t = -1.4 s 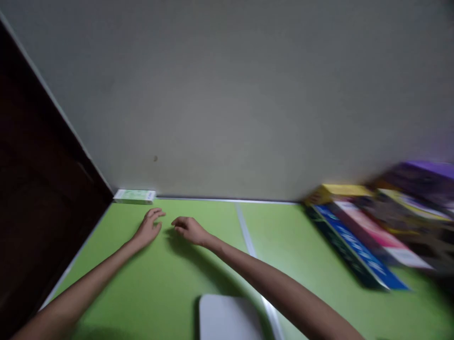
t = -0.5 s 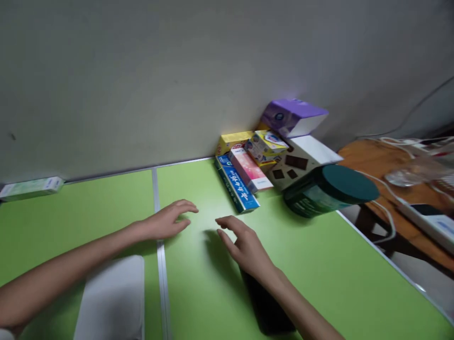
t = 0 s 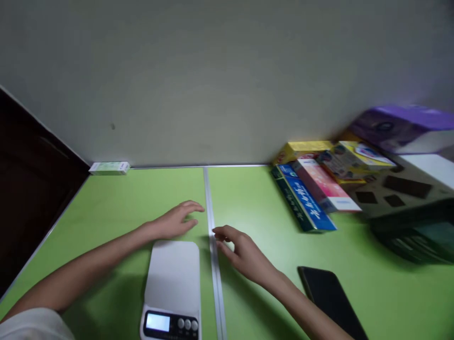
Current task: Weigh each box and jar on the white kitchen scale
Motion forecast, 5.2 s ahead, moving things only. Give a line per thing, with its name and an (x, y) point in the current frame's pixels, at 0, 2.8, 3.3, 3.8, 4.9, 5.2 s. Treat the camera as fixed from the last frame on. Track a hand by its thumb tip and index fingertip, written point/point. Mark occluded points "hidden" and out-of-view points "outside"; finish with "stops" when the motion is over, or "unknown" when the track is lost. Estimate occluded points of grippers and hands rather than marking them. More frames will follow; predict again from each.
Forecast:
light green toothpaste box: (109, 168) (148, 227) (116, 171) (119, 169) (114, 168) (114, 168)
left hand: (196, 221)/(204, 211) (89, 256)/(106, 233) (82, 169)/(94, 169) (94, 169)/(96, 167) (282, 176)/(280, 164) (290, 167)/(285, 164)
right hand: (218, 240)/(210, 233) (153, 263)/(174, 226) (117, 184)/(124, 167) (116, 182)/(125, 165) (317, 232)/(336, 223) (313, 227)/(322, 223)

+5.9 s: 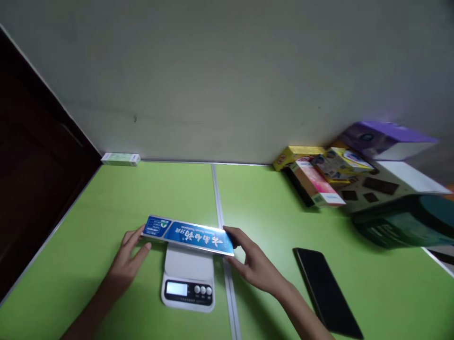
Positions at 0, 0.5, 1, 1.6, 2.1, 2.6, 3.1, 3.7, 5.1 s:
light green toothpaste box: (121, 159) (121, 159) (121, 159) (121, 159) (121, 159) (129, 164) (124, 147) (131, 157) (121, 155)
blue toothpaste box: (188, 235) (190, 245) (189, 246) (191, 247) (149, 189) (172, 175) (137, 164) (136, 164) (129, 163)
left hand: (146, 241)/(148, 226) (145, 264)/(147, 245) (130, 256)/(127, 237) (151, 257)/(159, 235) (115, 197)/(124, 181) (124, 167)/(129, 159) (109, 150)/(116, 136) (125, 158)/(133, 150) (214, 227)/(224, 219)
right hand: (229, 255)/(222, 229) (230, 260)/(227, 234) (237, 261)/(240, 230) (222, 258)/(216, 237) (165, 193)/(164, 183) (182, 175)/(184, 169) (146, 166)/(148, 157) (145, 164)/(148, 155) (233, 229)/(224, 223)

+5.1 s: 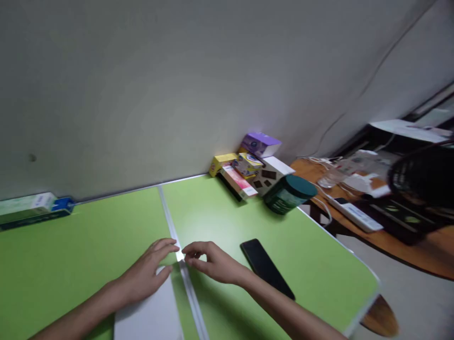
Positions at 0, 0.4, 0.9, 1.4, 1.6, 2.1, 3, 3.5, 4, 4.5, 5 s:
pink toothpaste box: (238, 181) (238, 181) (237, 195) (156, 308) (147, 310) (148, 316) (14, 211) (24, 203) outside (16, 204) (16, 204)
left hand: (170, 269)/(179, 251) (240, 208)/(244, 192) (235, 211)/(244, 192) outside/(130, 301) outside/(117, 296) outside/(78, 322) outside outside unknown
right hand: (188, 262)/(179, 258) (250, 199)/(257, 190) (253, 211)/(256, 194) (194, 307)/(178, 282) (190, 316)/(177, 284) (193, 314)/(184, 279) (39, 215)/(34, 200) (43, 204)/(40, 197) (49, 219)/(42, 200) (240, 215)/(237, 207) (246, 195)/(247, 191)

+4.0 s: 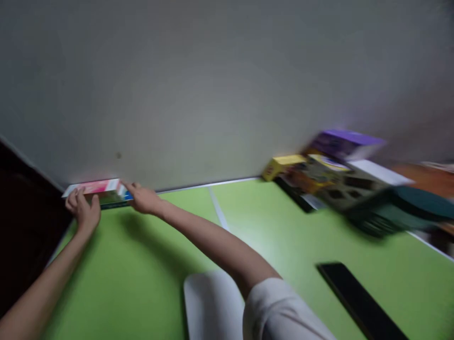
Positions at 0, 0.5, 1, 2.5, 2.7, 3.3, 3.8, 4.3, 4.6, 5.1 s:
pink toothpaste box: (92, 189) (101, 192) stops
silver and black toothpaste box: (297, 193) (297, 193) (298, 193) (224, 322) (223, 320) (95, 194) (95, 186) (90, 186) stops
right hand: (131, 207)/(126, 191) (323, 232)/(315, 222) (325, 208)/(325, 203) outside/(249, 301) (261, 334)/(242, 299) (113, 197)/(111, 186) (112, 187)/(110, 184) (183, 239)/(181, 240) (319, 302)/(320, 306) (352, 184)/(360, 175)

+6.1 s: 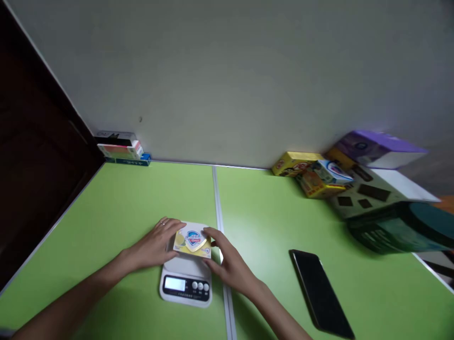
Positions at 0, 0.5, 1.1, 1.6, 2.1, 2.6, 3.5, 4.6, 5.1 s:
yellow and white soap box: (192, 240) (185, 244) (185, 235) (163, 161) (158, 158) stops
white and blue soap box: (331, 173) (331, 173) (331, 173) (331, 173) (331, 173) (331, 173) (335, 168) (189, 238) (189, 241)
left hand: (176, 252)/(186, 226) (167, 257)/(171, 223) (171, 243)/(179, 219) (163, 176)/(167, 166) (166, 174)/(163, 160) (186, 183)/(190, 179) (334, 186)/(349, 172) (168, 257)/(174, 238) (172, 255)/(180, 228)
right hand: (207, 257)/(203, 231) (213, 255)/(210, 229) (197, 243)/(188, 228) (169, 167)/(166, 162) (164, 163)/(160, 161) (189, 187)/(184, 179) (340, 179)/(351, 170) (202, 263)/(200, 238) (199, 265)/(200, 234)

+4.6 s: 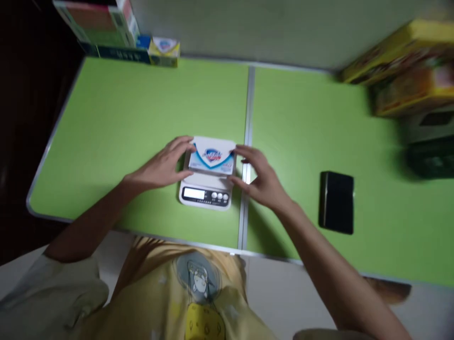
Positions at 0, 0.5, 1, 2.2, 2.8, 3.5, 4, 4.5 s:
white and blue soap box: (212, 157) (212, 159) (208, 153) (161, 36) (161, 32) stops
orange and yellow soap pack: (414, 92) (414, 92) (414, 92) (414, 92) (414, 92) (410, 86) (374, 122) (230, 159)
left hand: (188, 174)/(195, 155) (193, 172)/(203, 144) (191, 160)/(201, 132) (173, 72)/(173, 45) (227, 92)/(240, 72) (431, 93)/outside (377, 112)/(414, 69) (204, 171)/(212, 138)
right hand: (228, 180)/(229, 155) (228, 181)/(232, 149) (222, 162)/(220, 137) (174, 49)/(167, 41) (235, 80)/(235, 58) (419, 98)/outside (402, 125)/(416, 122) (243, 179)/(248, 146)

